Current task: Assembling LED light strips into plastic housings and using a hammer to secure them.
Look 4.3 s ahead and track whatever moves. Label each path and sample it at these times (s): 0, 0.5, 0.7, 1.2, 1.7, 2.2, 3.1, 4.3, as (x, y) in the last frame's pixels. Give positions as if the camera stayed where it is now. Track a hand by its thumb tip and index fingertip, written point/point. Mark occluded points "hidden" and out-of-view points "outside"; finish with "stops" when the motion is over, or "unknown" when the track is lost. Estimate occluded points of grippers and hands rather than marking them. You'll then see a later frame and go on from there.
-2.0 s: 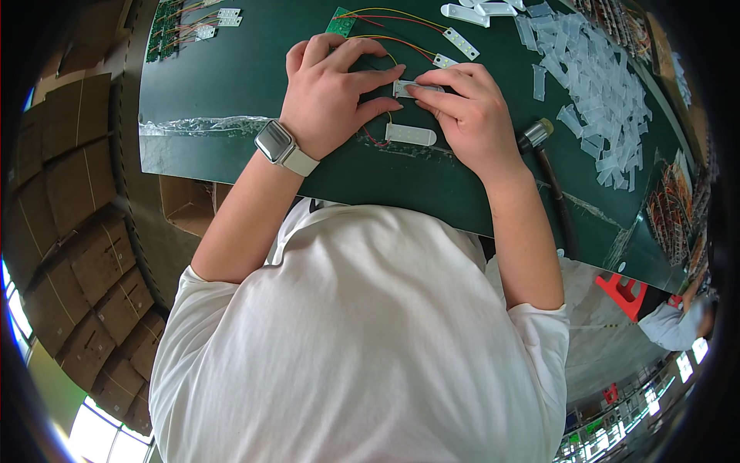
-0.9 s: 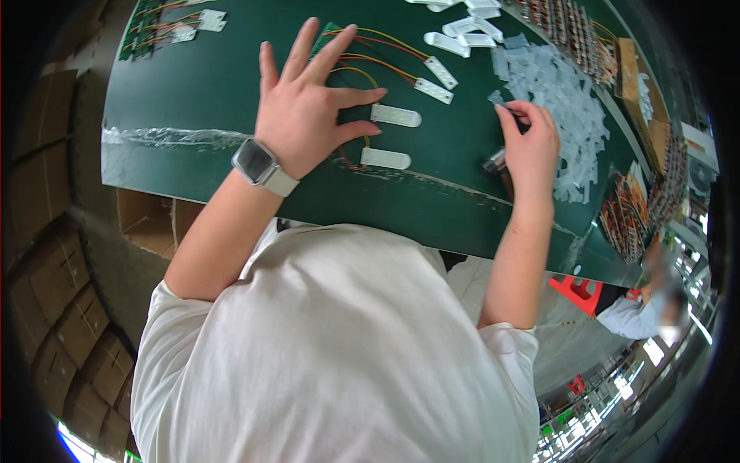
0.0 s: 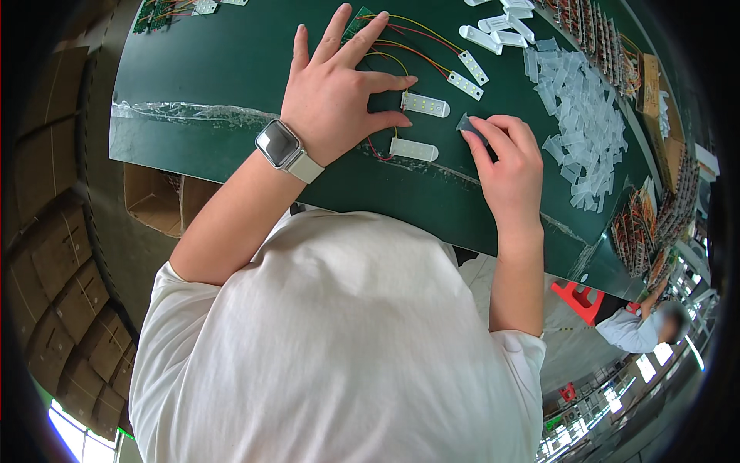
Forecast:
small mallet with black handle: (533, 200) (533, 200) (533, 200) (533, 200) (533, 200) (533, 200) (533, 200) (501, 171)
translucent plastic cover: (472, 128) (425, 105) (422, 102) (462, 121) (462, 126) (425, 104) (423, 104) (428, 109)
left hand: (398, 95)/(394, 66) (392, 115)/(399, 78) (392, 115)/(401, 79) (391, 114)/(397, 77) (396, 114)/(403, 77) (396, 114)/(404, 76) (396, 111)/(403, 75) (394, 111)/(403, 69)
right hand: (469, 135)/(476, 122) (437, 121)/(443, 98) (430, 115)/(437, 96) (447, 121)/(465, 93) (474, 138)/(486, 129) (440, 118)/(453, 106) (438, 119)/(451, 105) (492, 195)/(491, 190)

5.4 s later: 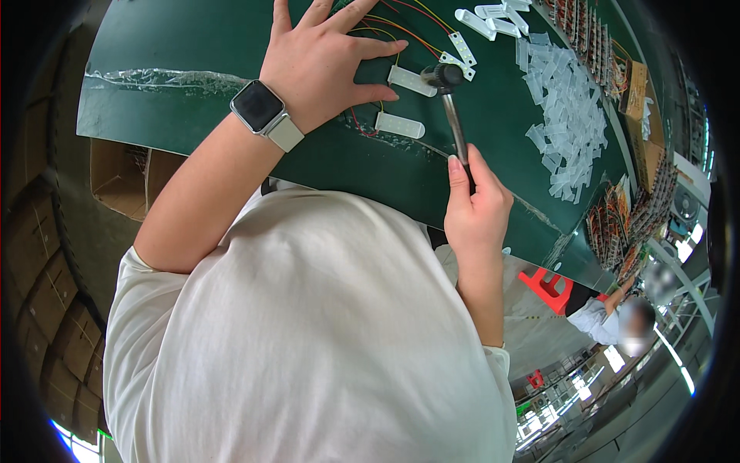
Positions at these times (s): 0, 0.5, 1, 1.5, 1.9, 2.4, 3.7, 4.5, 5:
small mallet with black handle: (458, 137) (512, 196) (524, 153) stops
white plastic housing: (475, 24) (475, 24) (475, 24) (488, 24) (502, 64) (482, 83) (446, 70) stops
white plastic housing: (504, 27) (504, 27) (504, 27) (508, 32) (521, 70) (508, 87) hidden hidden hidden
left hand: (379, 84)/(394, 40) (398, 124)/(438, 70) (392, 157)/(424, 81) (397, 155)/(428, 92) (394, 152)/(426, 98) (402, 42)/(415, 27) (394, 40)/(385, 33) (404, 45)/(396, 37) (411, 50)/(403, 41)
right hand: (450, 161)/(460, 147) (506, 212)/(524, 199) (521, 120)/(537, 106) (503, 39)/(504, 38) (507, 79)/(513, 75) (488, 98)/(499, 90) (439, 79)/(455, 54) (448, 79)/(446, 63) (447, 80)/(452, 75)

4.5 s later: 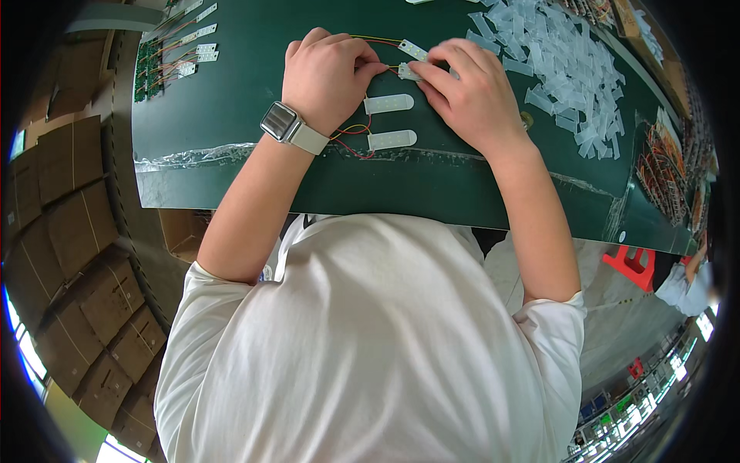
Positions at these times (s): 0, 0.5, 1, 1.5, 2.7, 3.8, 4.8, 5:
white plastic housing: (416, 72) (416, 74) (414, 74) (399, 71) (397, 69) (396, 71) (407, 71) (407, 71)
left hand: (376, 67)/(366, 63) (383, 68)/(374, 64) (364, 68)/(358, 61) (344, 61)/(341, 57) (375, 76)/(376, 59) (384, 82)/(386, 55) stops
right hand: (427, 79)/(415, 67) (425, 81)/(425, 75) (424, 83)/(421, 75) (418, 84)/(403, 72) (417, 83)/(403, 68) (419, 84)/(404, 70) (428, 77)/(417, 59) (496, 65)/(480, 44)

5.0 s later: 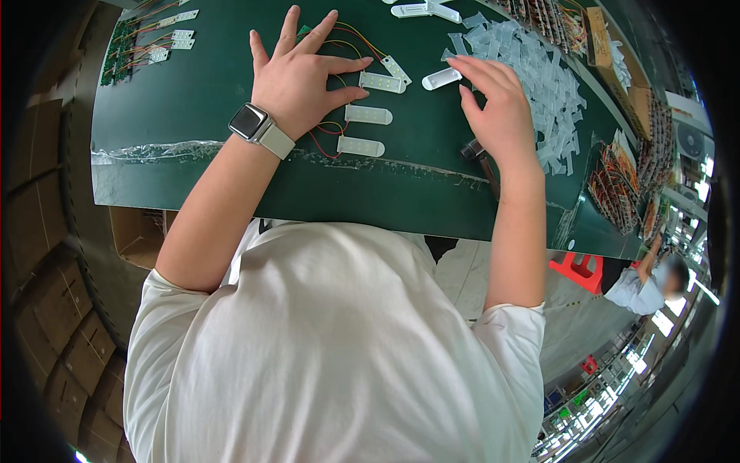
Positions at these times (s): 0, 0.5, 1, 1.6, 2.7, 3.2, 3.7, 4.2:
small mallet with black handle: (490, 177) (490, 177) (490, 177) (490, 177) (490, 177) (497, 186) (501, 191) (430, 128)
translucent plastic cover: (486, 87) (486, 87) (438, 98) (433, 92) (381, 83) stops
right hand: (465, 83)/(453, 62) (475, 94)/(481, 81) (432, 104)/(437, 91) (429, 101)/(434, 86) (379, 92)/(380, 74) (397, 93)/(399, 68) (494, 207)/(512, 192) (434, 159)/(423, 157)

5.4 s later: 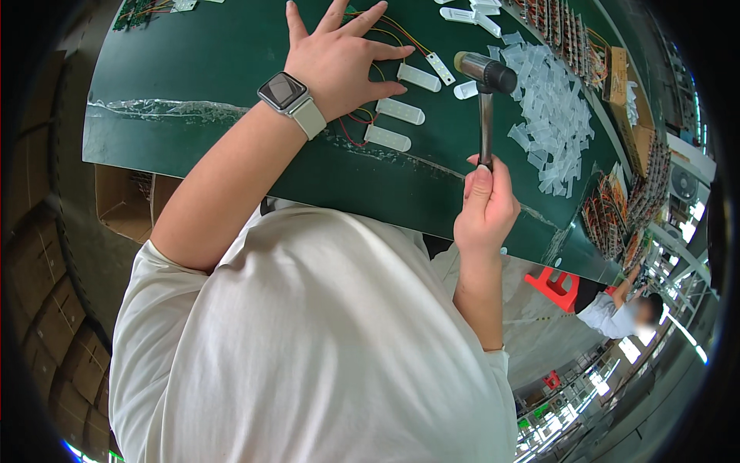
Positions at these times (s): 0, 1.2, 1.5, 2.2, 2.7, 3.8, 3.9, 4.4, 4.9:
small mallet with black handle: (484, 133) (484, 173) (484, 173) (484, 173) (484, 173) (484, 173) (477, 166) (495, 175) (499, 164)
green circuit board with wired LED strips: (349, 16) (349, 16) (349, 16) (349, 16) (349, 16) (349, 16) (349, 16) (293, 76) (303, 97)
left hand: (395, 86)/(406, 48) (356, 73)/(373, 28) (300, 68)/(314, 20) (294, 66)/(311, 25) (504, 163)/(516, 152) (320, 51)/(324, 37) (295, 48)/(302, 22) (273, 96)/(267, 66) (326, 51)/(341, 27)
right hand: (478, 163)/(472, 158) (517, 204)/(524, 207) (533, 197)/(531, 201) (579, 192)/(552, 166) (532, 190)/(532, 175) (473, 186)/(498, 165) (472, 192)/(492, 177) (501, 201)/(511, 195) (452, 85)/(476, 73)

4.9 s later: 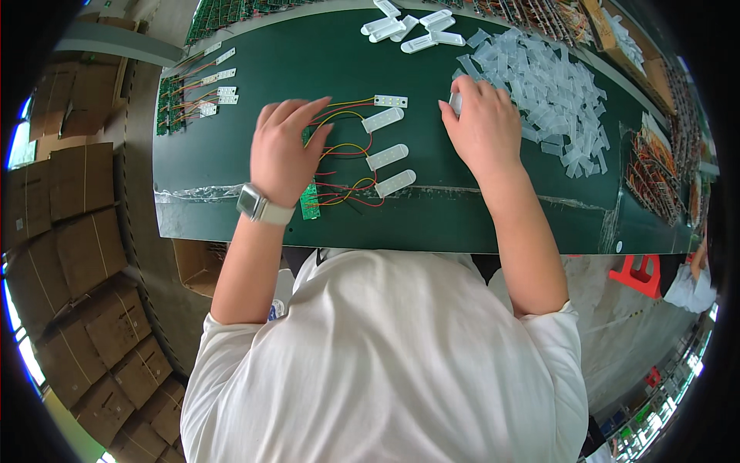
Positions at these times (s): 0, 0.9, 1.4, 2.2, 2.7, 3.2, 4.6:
small mallet with black handle: (514, 165) (505, 136) stops
green circuit board with wired LED strips: (310, 168) (317, 183) (317, 183) (317, 183) (317, 183) hidden hidden
white plastic housing: (457, 102) (406, 95) (404, 96) (400, 95) (396, 95) (396, 95) hidden
left hand: (327, 121)/(328, 98) (355, 94)/(349, 92) (365, 95)/(357, 93) (359, 92)/(364, 86) (376, 102)/(376, 94) (375, 99)/(380, 81) (378, 106)/(396, 74)
right hand: (449, 107)/(464, 87) (413, 103)/(405, 75) (411, 108)/(400, 89) (416, 105)/(406, 100) (411, 106)/(405, 97) (414, 106)/(401, 100) (363, 141)/(364, 109)

